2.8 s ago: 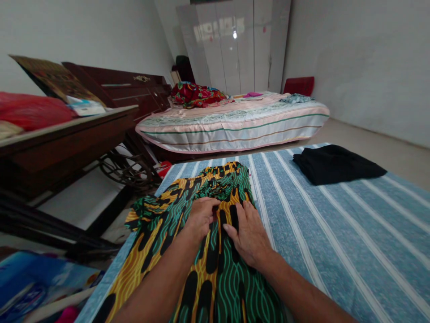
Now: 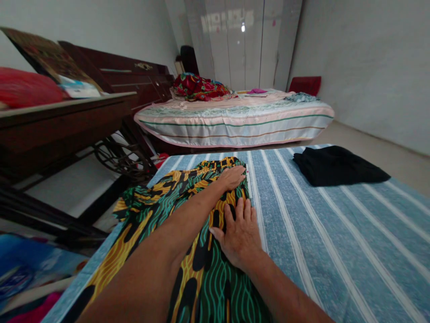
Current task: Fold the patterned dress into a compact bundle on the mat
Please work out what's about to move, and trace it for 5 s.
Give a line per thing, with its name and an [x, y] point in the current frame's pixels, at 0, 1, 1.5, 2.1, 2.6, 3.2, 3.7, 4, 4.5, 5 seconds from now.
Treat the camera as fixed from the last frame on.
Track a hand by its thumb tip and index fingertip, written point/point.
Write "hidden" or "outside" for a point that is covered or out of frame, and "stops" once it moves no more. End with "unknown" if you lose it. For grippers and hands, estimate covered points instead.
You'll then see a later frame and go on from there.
green, yellow and black patterned dress: [195, 238] [174, 245] [160, 237] [158, 235] [157, 238] [162, 234] [165, 233] [166, 232] [163, 233] [167, 229]
left hand: [245, 175]/[245, 170] [240, 183]/[240, 180] [237, 187]/[238, 182] [236, 188]/[238, 182] [239, 187]/[240, 181] [241, 188]/[241, 180] [243, 188]/[242, 181] [243, 188]/[241, 181] [241, 188]/[239, 181] [233, 186]/[235, 180]
right hand: [212, 226]/[228, 205] [220, 223]/[231, 207] [243, 186]/[244, 189] [240, 182]/[242, 185] [241, 184]/[243, 183] [242, 179]/[244, 181] [243, 178]/[246, 179] [242, 177]/[247, 180] [243, 182]/[238, 179] [239, 183]/[236, 180]

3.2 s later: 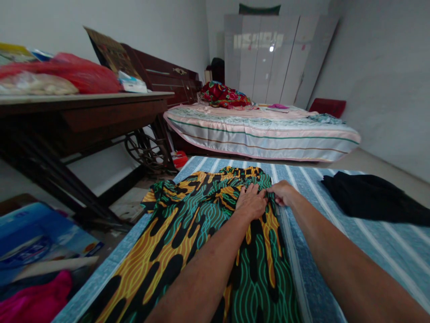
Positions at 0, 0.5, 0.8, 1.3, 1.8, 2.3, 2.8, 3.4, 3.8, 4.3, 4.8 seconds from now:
green, yellow and black patterned dress: [210, 233] [211, 233] [211, 232] [211, 232] [215, 229] [213, 230] outside stops
left hand: [267, 199]/[266, 191] [269, 200]/[267, 192] [270, 200]/[267, 192] [267, 199]/[265, 191] [259, 195]/[261, 189] [252, 183]/[256, 185] [242, 212]/[241, 202] outside/[230, 292] outside outside outside
right hand: [267, 190]/[270, 192] [267, 189]/[271, 191] [266, 188]/[271, 192] [269, 193]/[263, 189] [265, 194]/[261, 190] [256, 200]/[257, 193] [258, 202]/[259, 196] [252, 264]/[259, 232] [248, 304]/[260, 256] outside unknown

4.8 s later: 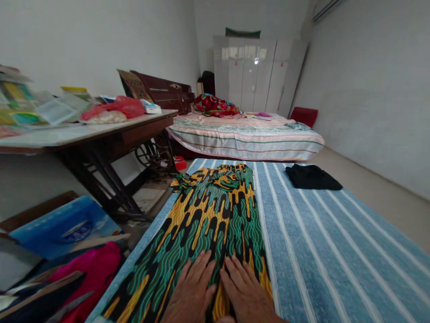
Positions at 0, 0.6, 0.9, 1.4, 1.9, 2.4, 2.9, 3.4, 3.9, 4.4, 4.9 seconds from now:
green, yellow and black patterned dress: [210, 229] [210, 229] [210, 229] [210, 229] [210, 229] [210, 229] [210, 229] [210, 229] [210, 229] [215, 190] [218, 185]
left hand: [210, 284]/[217, 264] [235, 222]/[237, 213] [237, 226]/[238, 214] [232, 237]/[228, 223] [213, 230]/[208, 218] [214, 228]/[209, 217] [214, 228]/[209, 218] [212, 228]/[208, 219] [209, 180]/[210, 181] [217, 180]/[218, 180] [207, 171]/[207, 175]
right hand: [219, 319]/[221, 270] [242, 213]/[248, 202] [242, 216]/[249, 203] [242, 219]/[249, 206] [243, 218]/[248, 206] [246, 228]/[250, 213] [245, 231]/[251, 216] [244, 232]/[249, 217] [228, 184]/[233, 178] stops

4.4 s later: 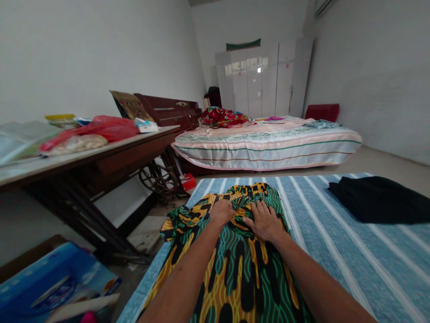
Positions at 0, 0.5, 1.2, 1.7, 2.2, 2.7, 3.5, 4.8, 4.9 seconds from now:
green, yellow and black patterned dress: [227, 253] [229, 251] [231, 251] [230, 251] [228, 251] [226, 252] [225, 258] [223, 264] [222, 265]
left hand: [231, 212]/[233, 211] [215, 200]/[216, 205] [224, 206]/[228, 204] [225, 211]/[233, 210] [207, 185]/[205, 189] [204, 178]/[202, 179] [189, 203]/[182, 205] [177, 214]/[175, 216] [175, 216]/[171, 220]

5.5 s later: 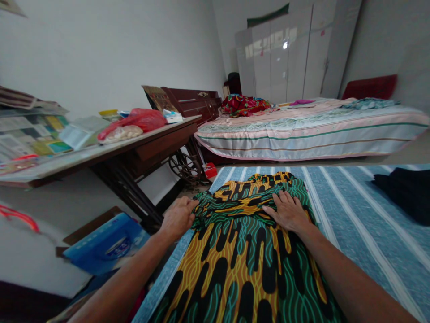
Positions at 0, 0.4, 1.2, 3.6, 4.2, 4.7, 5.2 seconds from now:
left hand: [191, 215]/[200, 205] [193, 204]/[199, 200] [187, 203]/[189, 198] [194, 184]/[193, 180] unknown

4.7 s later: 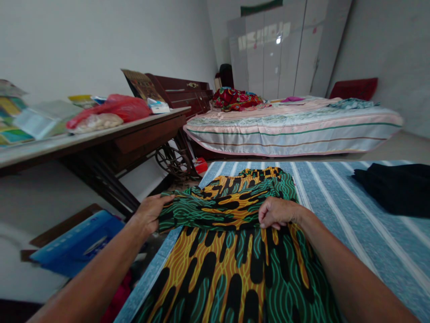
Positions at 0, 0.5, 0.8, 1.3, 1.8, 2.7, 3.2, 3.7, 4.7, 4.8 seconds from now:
green, yellow and black patterned dress: [232, 242] [231, 243] [232, 242] [231, 237] [233, 238] [237, 247] [237, 250] stops
right hand: [262, 227]/[264, 229] [257, 204]/[261, 206] [267, 184]/[268, 189] [265, 189]/[269, 186] [264, 200]/[262, 188] [268, 197]/[267, 190] stops

